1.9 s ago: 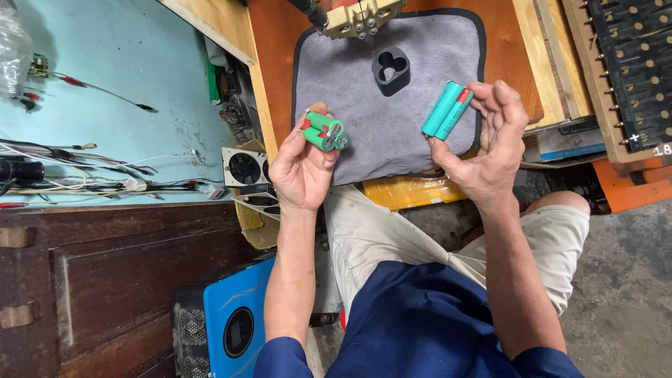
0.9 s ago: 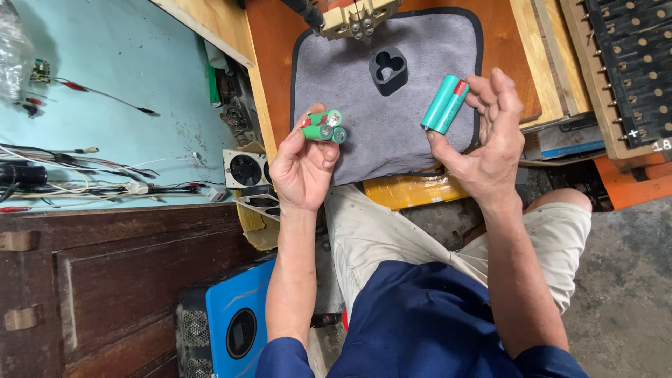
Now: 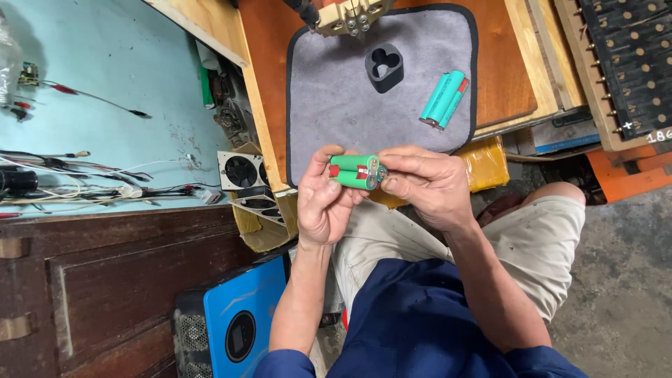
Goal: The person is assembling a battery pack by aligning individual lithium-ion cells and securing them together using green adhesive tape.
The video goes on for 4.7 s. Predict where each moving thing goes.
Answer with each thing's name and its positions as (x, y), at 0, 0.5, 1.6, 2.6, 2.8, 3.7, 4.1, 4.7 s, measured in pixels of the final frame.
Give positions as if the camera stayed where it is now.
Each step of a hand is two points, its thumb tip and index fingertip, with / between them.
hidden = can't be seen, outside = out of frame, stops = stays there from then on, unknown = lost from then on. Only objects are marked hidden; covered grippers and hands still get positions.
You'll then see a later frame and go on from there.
green three-cell battery pack: (356, 171) (363, 171) (358, 112) (347, 114) (344, 116) (341, 127) (351, 121) (354, 116)
left hand: (337, 183)/(338, 149) (344, 189)/(345, 155) (364, 131)/(355, 113) (354, 131)/(338, 96) (355, 134)/(340, 98) (367, 147)/(331, 98) (356, 142)/(374, 104) (359, 135)/(368, 97)
right hand: (385, 181)/(384, 156) (387, 180)/(387, 158) (363, 122)/(370, 104) (359, 121)/(364, 93) (356, 128)/(351, 120) (367, 132)/(371, 123) (368, 134)/(369, 123) (373, 123)/(365, 120)

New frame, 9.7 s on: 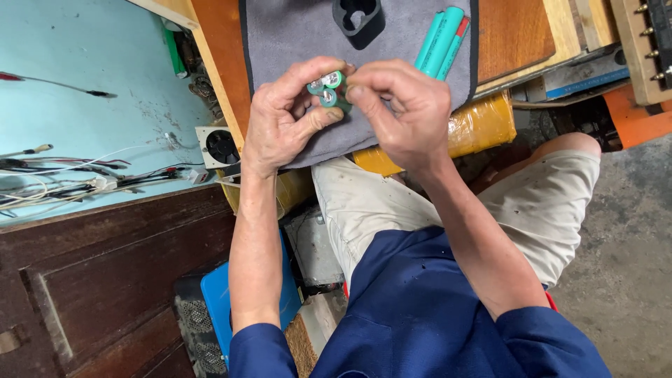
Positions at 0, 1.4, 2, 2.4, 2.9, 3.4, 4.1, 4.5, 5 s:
green three-cell battery pack: (328, 87) (327, 91) (328, 89) (326, 89) (326, 86) (330, 84) (328, 88) (328, 89) (319, 151)
left hand: (345, 111)/(340, 67) (347, 111)/(338, 66) (345, 111)/(334, 66) (345, 111)/(337, 64) (345, 107)/(336, 64) (342, 108)/(330, 93) (346, 107)/(328, 69) (346, 112)/(327, 67) (279, 136)/(294, 119)
right hand: (350, 85)/(349, 89) (336, 86)/(339, 79) (338, 87)/(343, 77) (342, 85)/(346, 80) (342, 85)/(347, 78) (344, 84)/(347, 79) (347, 90)/(349, 78) (349, 86)/(342, 75) (331, 145)/(331, 120)

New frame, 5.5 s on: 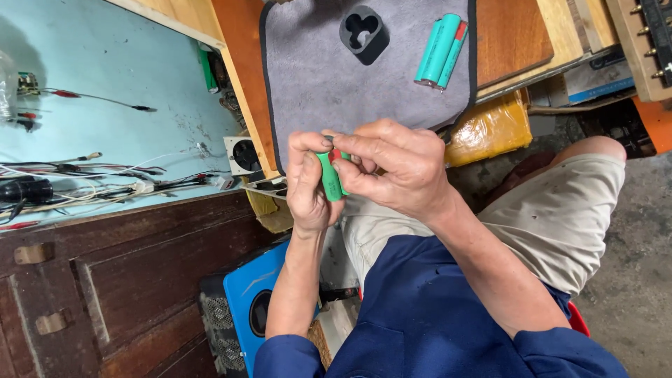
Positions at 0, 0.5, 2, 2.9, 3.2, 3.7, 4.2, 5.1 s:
green three-cell battery pack: (333, 173) (333, 179) (342, 175) (303, 148) (303, 112) (307, 72) stops
black three-hole cell holder: (364, 34) (364, 34) (364, 34) (364, 34) (364, 34) (364, 30) outside hidden
left hand: (308, 155)/(324, 149) (318, 155)/(331, 151) (321, 150)/(334, 144) (271, 132)/(283, 118) (296, 104)/(282, 71) (336, 84)/(300, 40) (278, 70)/(276, 39) (254, 72)/(277, 46)
right hand: (340, 152)/(335, 140) (343, 150)/(345, 154) (350, 159)/(358, 147) (397, 127)/(395, 130) (358, 67)/(384, 38) (337, 54)/outside outside outside

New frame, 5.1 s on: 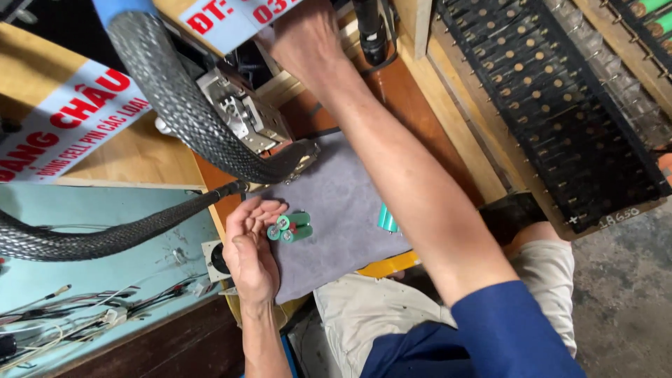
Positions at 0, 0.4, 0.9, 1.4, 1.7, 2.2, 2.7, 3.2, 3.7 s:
green three-cell battery pack: (290, 227) (291, 226) (286, 228) (251, 248) (294, 252) (345, 266) (407, 300) (415, 310) (450, 306)
teal battery pack: (387, 218) (387, 218) (389, 199) (377, 190) (368, 187) (423, 296) (449, 290) (450, 320) (483, 332)
grey cloth with black edging: (334, 215) (334, 215) (334, 215) (328, 212) (323, 214) (322, 262) (322, 262) (322, 262) (336, 236)
left hand: (238, 239)/(257, 201) (285, 238)/(267, 198) (311, 228)/(298, 215) (267, 235)/(259, 227) (311, 245)/(299, 242) (377, 275)/(352, 245) (420, 327)/(413, 265) (402, 328)/(404, 270) (336, 252)/(328, 243)
right hand: (267, 9)/(274, 11) (364, 127)/(380, 129) (384, 202)/(404, 193) (369, 193)/(391, 166) (361, 183)/(369, 152) (391, 277)/(405, 243) (423, 274)/(438, 243) (422, 316)/(441, 265) (471, 325)/(483, 274)

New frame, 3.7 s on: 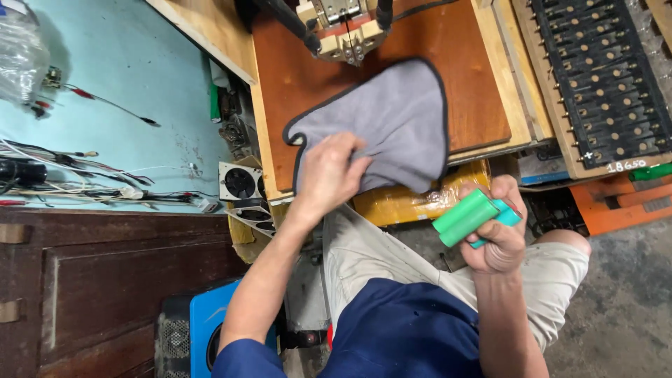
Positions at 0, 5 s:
green three-cell battery pack: (464, 217) outside
right hand: (482, 229)/(502, 195) outside

